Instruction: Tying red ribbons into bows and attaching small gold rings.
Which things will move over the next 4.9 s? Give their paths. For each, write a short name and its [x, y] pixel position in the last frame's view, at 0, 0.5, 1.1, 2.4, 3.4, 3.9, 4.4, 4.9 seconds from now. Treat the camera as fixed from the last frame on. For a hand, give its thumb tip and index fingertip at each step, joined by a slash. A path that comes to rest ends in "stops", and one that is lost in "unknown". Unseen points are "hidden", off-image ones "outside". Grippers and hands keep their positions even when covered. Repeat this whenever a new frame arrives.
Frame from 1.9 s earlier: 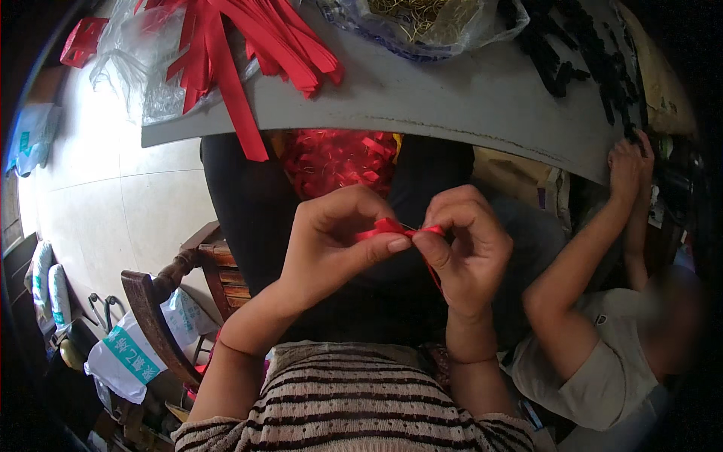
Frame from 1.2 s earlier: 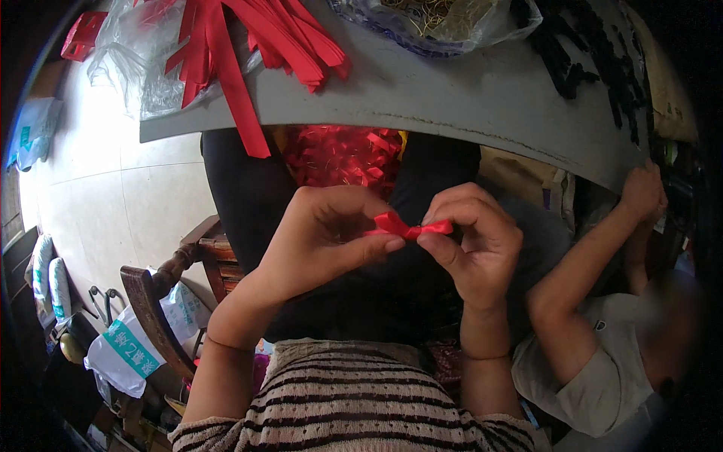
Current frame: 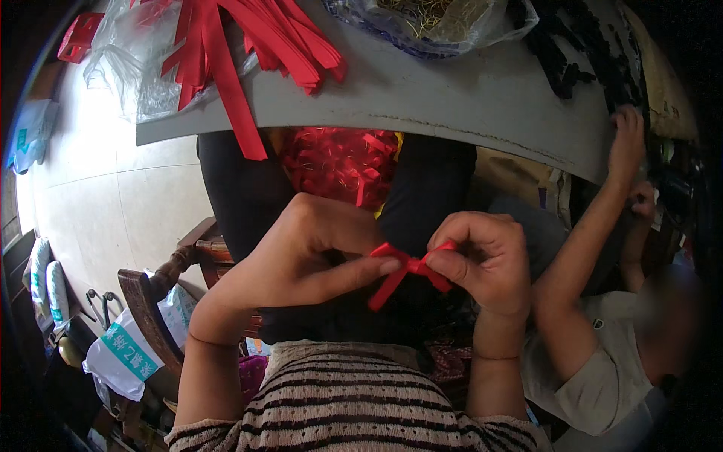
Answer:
red ribbon bow: [413, 266] [395, 242] [402, 267] hidden hidden hidden hidden hidden
red ribbon strip: hidden hidden hidden hidden [325, 210] [371, 216] [412, 208] [378, 201]
left hand: [385, 279]/[370, 269] [399, 257]/[399, 238] [388, 262]/[368, 264] [300, 225]/[304, 209] [314, 137]/[347, 133] [363, 214]/[377, 209] [371, 249]/[395, 210] [359, 243]/[372, 187]
right hand: [424, 260]/[436, 256] [404, 263]/[406, 253] [414, 261]/[424, 255] [287, 153]/[276, 136] [358, 310]/[358, 300] [387, 203]/[402, 195] [466, 149]/[481, 150] [377, 235]/[385, 202]

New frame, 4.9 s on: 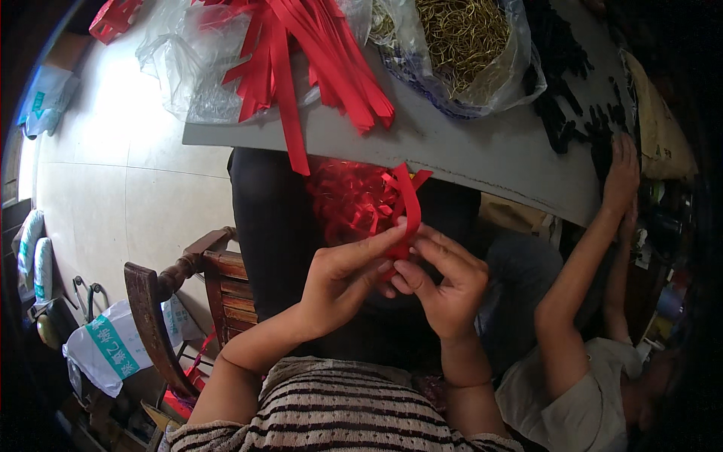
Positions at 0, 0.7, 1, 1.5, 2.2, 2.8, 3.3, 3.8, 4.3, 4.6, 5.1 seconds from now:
red ribbon strip: [407, 232] [401, 284] [399, 272] [408, 292] [384, 261] [397, 253] [389, 277] [392, 286] [432, 258] [407, 255] [402, 284]
left hand: [386, 266]/[405, 220] [394, 301]/[407, 272] [382, 283]/[399, 261] [394, 301]/[403, 278] [386, 270]/[388, 244] [387, 284]/[394, 272] [302, 215]/[327, 199] [396, 276]/[409, 276] [395, 277]/[416, 266] [391, 277]/[404, 241] [397, 286]/[405, 257]
right hand: [401, 261]/[412, 233] [417, 289]/[420, 282] [419, 283]/[427, 277] [426, 289]/[434, 285] [406, 266]/[391, 273] [391, 274]/[402, 251] [456, 336]/[459, 327] [410, 261]/[422, 256] [459, 227]/[474, 226] [412, 266]/[423, 251] [418, 279]/[418, 276]

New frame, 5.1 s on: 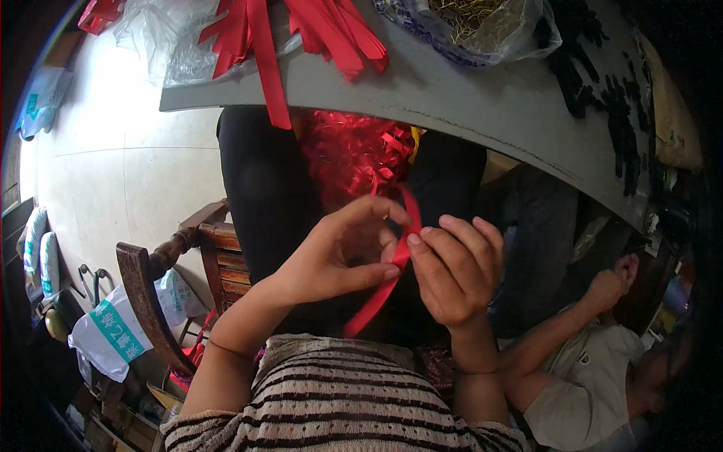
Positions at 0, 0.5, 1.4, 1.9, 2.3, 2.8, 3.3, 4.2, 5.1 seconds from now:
red ribbon strip: [402, 253] [411, 247] [394, 273] [373, 241] [374, 237] [408, 253] [381, 194] [408, 218] [398, 273]
small gold ring: hidden hidden hidden hidden [480, 11] [442, 214] [439, 198] hidden hidden
left hand: [396, 255]/[405, 223] [397, 257]/[402, 246] [403, 267]/[406, 252] [383, 245]/[380, 235] [384, 238]/[381, 225] [409, 242]/[424, 228] [384, 209]/[391, 192] [405, 235]/[413, 221] [396, 288]/[407, 265]
right hand: [420, 248]/[420, 244] [411, 259]/[415, 242] [416, 247]/[417, 232] [464, 116]/[466, 112] [488, 32]/[488, 31] [466, 193]/[455, 196] [471, 195]/[458, 196] [436, 211]/[436, 198] [406, 276]/[418, 266]

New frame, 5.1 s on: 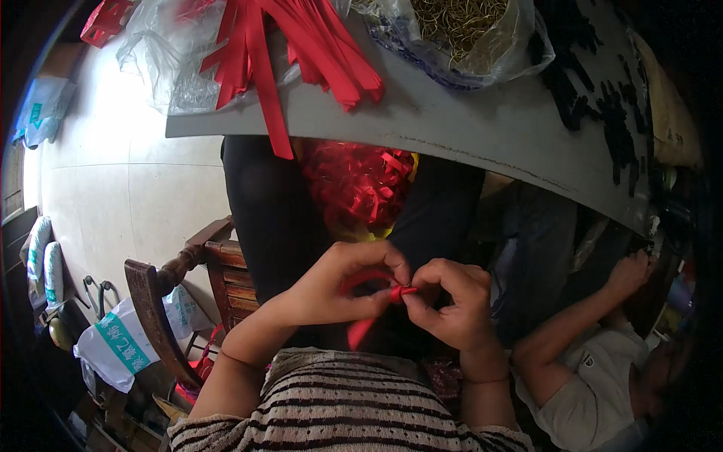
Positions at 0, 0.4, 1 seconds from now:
red ribbon strip: [396, 293] [406, 270] [408, 284]
left hand: [395, 306]/[405, 285] [395, 269]/[391, 262] [392, 278]/[400, 273]
right hand: [404, 295]/[415, 286] [416, 271]/[428, 266] [425, 271]/[416, 237]

